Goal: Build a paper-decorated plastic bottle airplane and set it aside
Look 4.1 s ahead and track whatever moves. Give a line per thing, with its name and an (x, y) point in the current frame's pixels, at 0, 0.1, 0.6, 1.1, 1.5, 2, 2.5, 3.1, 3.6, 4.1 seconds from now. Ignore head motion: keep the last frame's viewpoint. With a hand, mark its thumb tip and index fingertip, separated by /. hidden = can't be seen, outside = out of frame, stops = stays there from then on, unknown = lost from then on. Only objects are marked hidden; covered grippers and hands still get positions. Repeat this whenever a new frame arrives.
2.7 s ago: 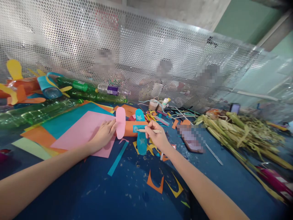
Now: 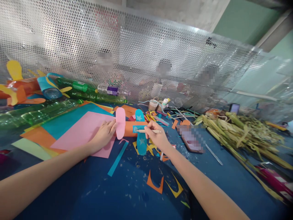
white marker pen: (149, 131) (154, 126) (153, 128) (153, 128) (154, 129) (152, 130) (152, 131) (156, 132) (153, 135) (156, 134)
right hand: (146, 126)/(150, 131) (153, 121)/(155, 128) (148, 124)/(151, 128) (149, 124)/(153, 128) (149, 124)/(153, 129) (148, 125)/(152, 130) (148, 126)/(152, 131) (152, 124)/(153, 128) (149, 131)/(151, 134) (151, 129)/(152, 133)

